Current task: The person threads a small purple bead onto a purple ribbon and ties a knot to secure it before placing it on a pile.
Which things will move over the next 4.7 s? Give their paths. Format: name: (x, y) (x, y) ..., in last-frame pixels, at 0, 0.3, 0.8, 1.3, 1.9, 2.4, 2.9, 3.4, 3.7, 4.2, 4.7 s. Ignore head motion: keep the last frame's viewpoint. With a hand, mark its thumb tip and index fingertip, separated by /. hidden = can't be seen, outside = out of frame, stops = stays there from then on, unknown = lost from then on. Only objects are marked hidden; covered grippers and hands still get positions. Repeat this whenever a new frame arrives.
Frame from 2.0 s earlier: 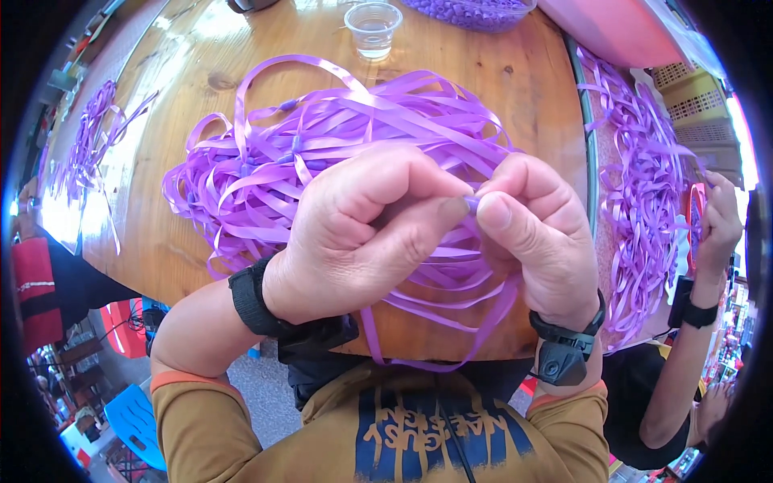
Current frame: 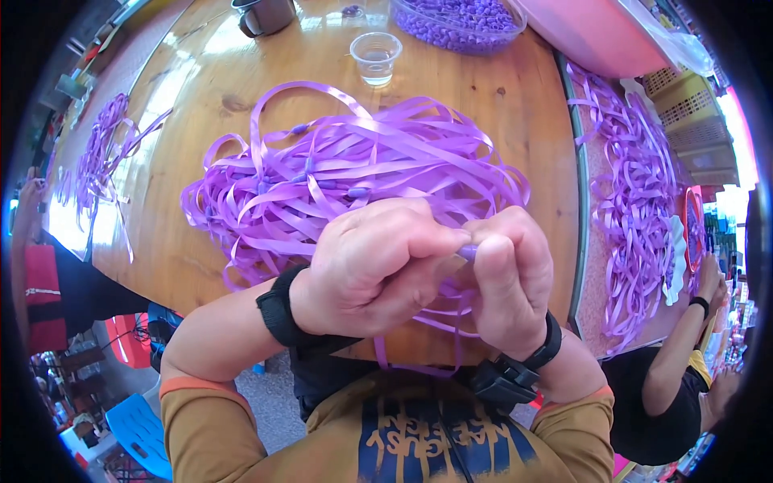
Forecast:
purple ribbon with beads: (466, 252) (468, 259) (459, 270) (450, 247) (442, 218) (455, 205) (521, 239) (458, 321) (458, 321) hidden hidden
left hand: (443, 258)/(460, 245) (448, 267)/(462, 250) (443, 274)/(459, 256) (433, 249)/(451, 231) (437, 221)/(442, 215) (455, 230)/(460, 209) (230, 183)/(236, 138) (164, 249)/(144, 233) (173, 239)/(149, 224) (173, 239)/(151, 226) (172, 227)/(155, 232)
right hand: (478, 255)/(466, 267) (486, 253)/(460, 263) (490, 239)/(443, 272) (479, 217)/(463, 278) (470, 195)/(463, 250) (478, 192)/(473, 233) (560, 181)/(537, 135) (549, 291)/(533, 281) (452, 380)/(434, 364) (428, 372)/(411, 364) (426, 372)/(406, 365)

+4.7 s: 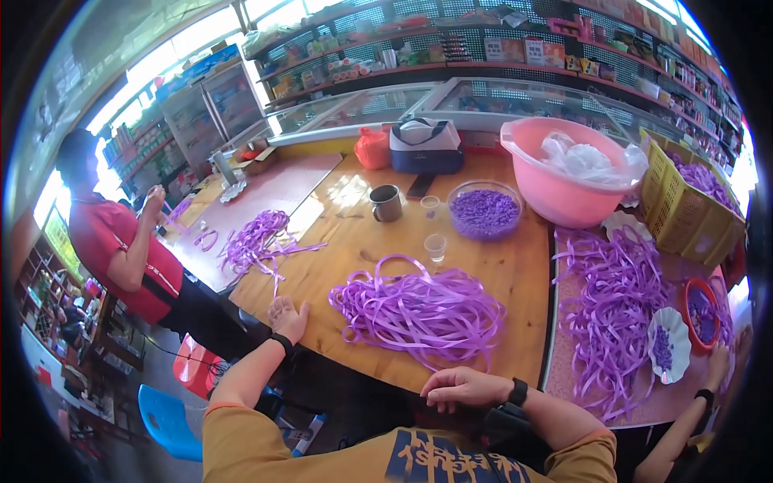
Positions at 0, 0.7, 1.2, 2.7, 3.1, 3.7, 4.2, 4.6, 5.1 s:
right hand: (433, 395)/(424, 396) (430, 389)/(424, 391) (432, 387)/(425, 390) (440, 451)/(436, 449) (479, 449)/(472, 464) (482, 453)/(474, 473) (466, 459)/(459, 472) (555, 391)/(572, 380) (562, 394)/(575, 382)

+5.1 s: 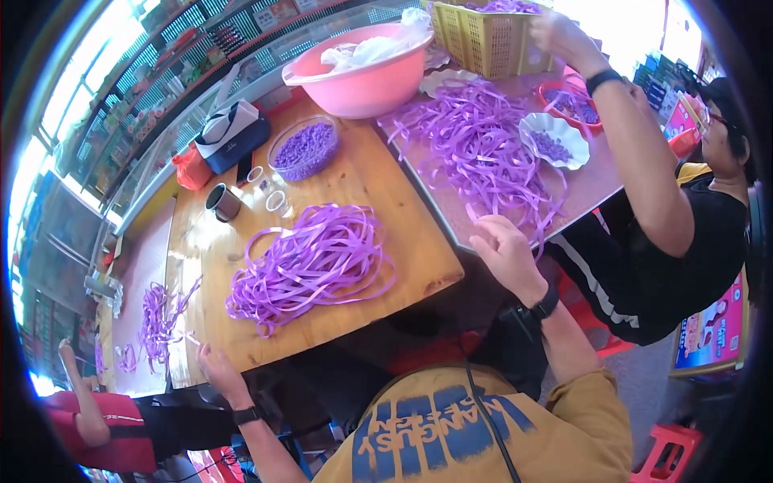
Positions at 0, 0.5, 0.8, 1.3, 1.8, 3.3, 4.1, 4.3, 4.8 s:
purple ribbon with beads: (472, 213) (451, 254) (446, 261) (409, 282) (400, 297) (374, 240) (458, 276) (431, 274) (420, 291)
left hand: (218, 351)/(207, 346) (429, 277)/(445, 281) (435, 283)/(441, 281) (396, 304)/(398, 304) (366, 309)/(370, 310) (247, 238)/(254, 241) (282, 200)/(275, 203) (333, 213)/(345, 209) (341, 313)/(347, 315)
right hand: (476, 240)/(479, 223) (460, 281)/(456, 275) (444, 309)/(440, 301) (417, 328)/(411, 320) (407, 309)/(400, 296) (541, 246)/(535, 241) (501, 272)/(499, 264) (455, 278)/(452, 266) (502, 274)/(498, 265)

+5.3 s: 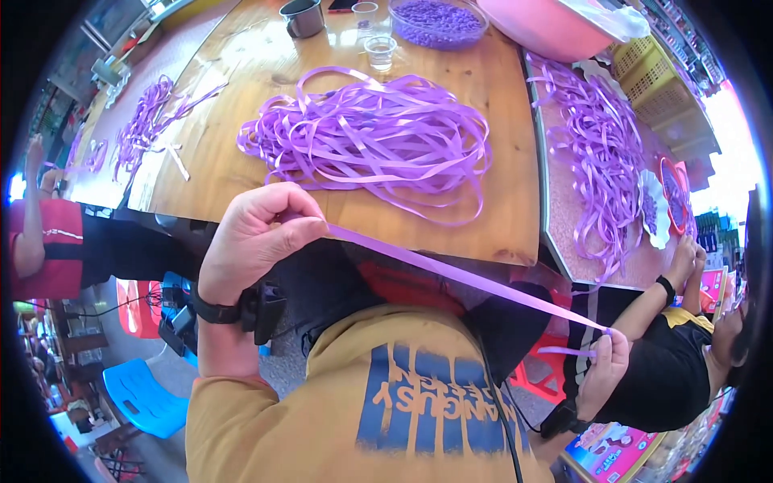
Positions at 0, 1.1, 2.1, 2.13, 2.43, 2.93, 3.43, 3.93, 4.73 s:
purple ribbon with beads: (465, 278) (495, 313) (499, 273) (501, 278) (501, 294) (495, 305) (495, 294) (511, 290) (482, 290)
left hand: (320, 222)/(317, 221) (485, 315)/(475, 301) (498, 270)/(490, 269) (497, 275)/(489, 275) (494, 290)/(489, 294) (489, 297)/(491, 293) (488, 300)/(490, 289) (499, 283)/(508, 274) (468, 289)/(472, 284)
right hand: (607, 336)/(605, 331) (495, 328)/(501, 315) (497, 291)/(506, 287) (501, 292)/(510, 288) (505, 303)/(514, 284) (504, 311)/(514, 302) (508, 305)/(518, 300) (519, 289)/(533, 286) (489, 301)/(500, 295)

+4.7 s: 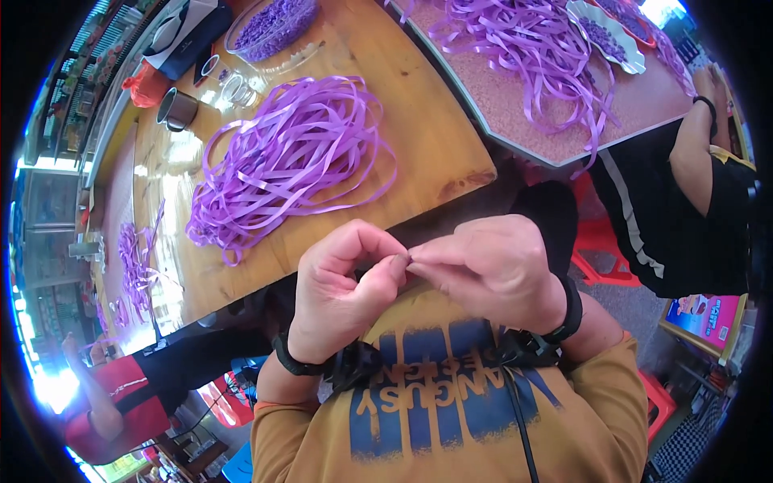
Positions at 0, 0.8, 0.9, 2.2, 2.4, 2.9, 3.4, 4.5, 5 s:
purple ribbon with beads: (408, 257) (418, 266) (418, 266) (418, 266) (413, 274) (446, 268) (447, 276) (438, 280) (426, 276)
left hand: (395, 263)/(397, 255) (378, 264)/(389, 241) (383, 267)/(398, 242) (291, 295)/(296, 293) (280, 301)/(289, 302) (288, 283)/(296, 283) (389, 274)/(399, 277) (403, 292)/(413, 270) (402, 285)/(403, 280)
right hand: (425, 263)/(424, 255) (438, 272)/(440, 266) (438, 272)/(440, 267) (642, 182)/(632, 186) (637, 189)/(628, 189) (650, 218)/(642, 214) (607, 230)/(613, 218) (450, 285)/(452, 274) (452, 279)/(453, 269)

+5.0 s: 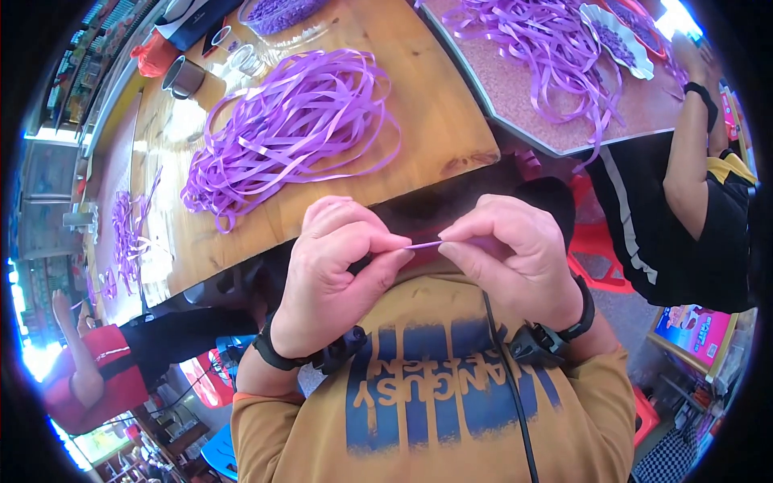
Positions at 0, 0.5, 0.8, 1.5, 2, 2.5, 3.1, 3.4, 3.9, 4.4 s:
purple ribbon with beads: (425, 245) (424, 215) (446, 234) (447, 250) (461, 244) (460, 244) (451, 243) (448, 247) (434, 232) (451, 236)
left hand: (400, 255)/(401, 249) (418, 218)/(412, 206) (426, 242)/(427, 241) (434, 250)/(440, 238) (452, 258)/(451, 245) (438, 237)/(445, 236) (428, 249)/(429, 246) (433, 252)/(431, 247) (403, 227)/(397, 217) (412, 238)/(410, 228)
right hand: (452, 250)/(454, 239) (431, 240)/(437, 230) (445, 239)/(443, 212) (460, 251)/(455, 234) (478, 247)/(478, 240) (480, 236)/(480, 231) (461, 243)/(470, 234) (458, 248)/(467, 238) (465, 245)/(472, 236) (475, 247)/(475, 229)

